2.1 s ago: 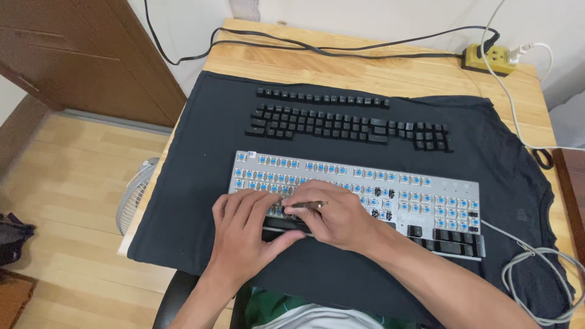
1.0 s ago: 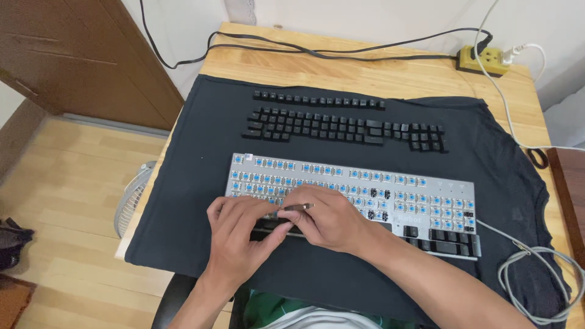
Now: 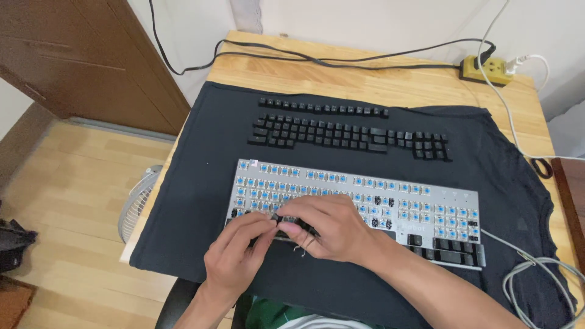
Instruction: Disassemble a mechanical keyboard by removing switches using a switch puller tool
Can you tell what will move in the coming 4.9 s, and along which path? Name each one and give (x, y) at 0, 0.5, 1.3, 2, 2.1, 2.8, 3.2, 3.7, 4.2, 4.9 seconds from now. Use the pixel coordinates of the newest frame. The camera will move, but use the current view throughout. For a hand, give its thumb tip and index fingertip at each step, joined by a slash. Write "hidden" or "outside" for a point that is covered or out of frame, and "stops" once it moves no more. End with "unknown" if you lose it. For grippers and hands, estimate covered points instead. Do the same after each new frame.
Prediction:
metal keycap and switch puller: (304, 235) (301, 225) (295, 142) (343, 167) (349, 171) (319, 193) (316, 197) (305, 217) (296, 218) (304, 222)
black keycap: (277, 219) (282, 207) (291, 169) (297, 146) stops
left hand: (275, 233)/(273, 226) (275, 232)/(278, 218) (298, 244)/(296, 226) (299, 242)/(301, 224) (299, 241)/(301, 224) (298, 242)/(296, 223) (300, 241)/(294, 223) (301, 242)/(291, 220) (301, 237)/(286, 225) (302, 239)/(288, 220)
right hand: (282, 226)/(281, 213) (284, 216)/(283, 200) (301, 148)/(300, 141) (331, 181)/(321, 162) (331, 188)/(330, 184) (306, 200)/(302, 195) (306, 201)/(305, 201) (296, 219)/(301, 227) (294, 231)/(295, 220) (300, 226)/(301, 222)

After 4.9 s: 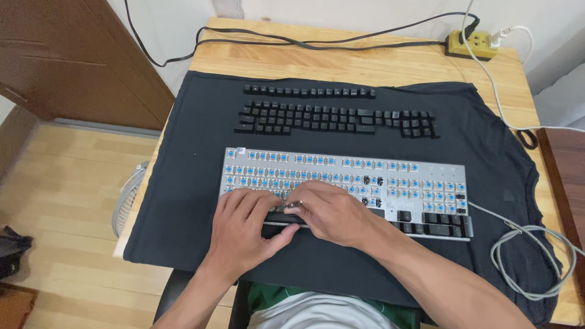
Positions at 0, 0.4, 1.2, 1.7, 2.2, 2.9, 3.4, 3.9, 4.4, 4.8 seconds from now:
metal keycap and switch puller: (293, 204) (312, 188) (320, 188) (330, 187) (326, 207) (304, 146) (294, 120) (317, 118) (336, 175) (325, 182)
black keycap: hidden (292, 201) (298, 199) (294, 196) (297, 198) (304, 151) (298, 141) (294, 132) stops
left hand: (294, 221)/(279, 204) (296, 222)/(277, 201) (300, 210)/(294, 196) (295, 206)/(288, 192) (292, 207)/(293, 193) (304, 214)/(305, 205) (310, 223)/(304, 213) (310, 225)/(305, 208) (314, 222)/(302, 207) (313, 223)/(301, 210)
right hand: (290, 208)/(290, 204) (300, 197)/(295, 198) (306, 198)/(303, 194) (324, 193)/(326, 200) (301, 208)/(294, 192) (303, 159)/(300, 147) (304, 132)/(302, 135) (326, 136)/(318, 130) (324, 185)/(327, 184) (313, 191)/(318, 194)

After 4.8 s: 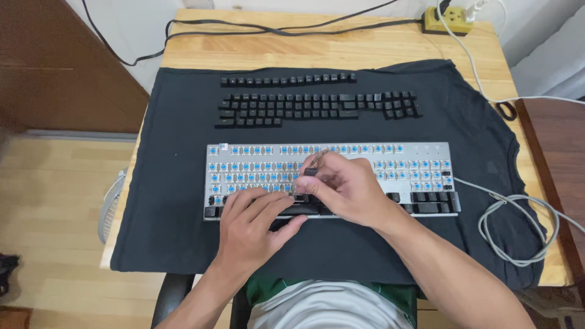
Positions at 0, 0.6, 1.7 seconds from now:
metal keycap and switch puller: (312, 170) (302, 184) (297, 197)
right hand: (301, 180)/(306, 183) (294, 193)/(296, 189) (297, 195)/(297, 193)

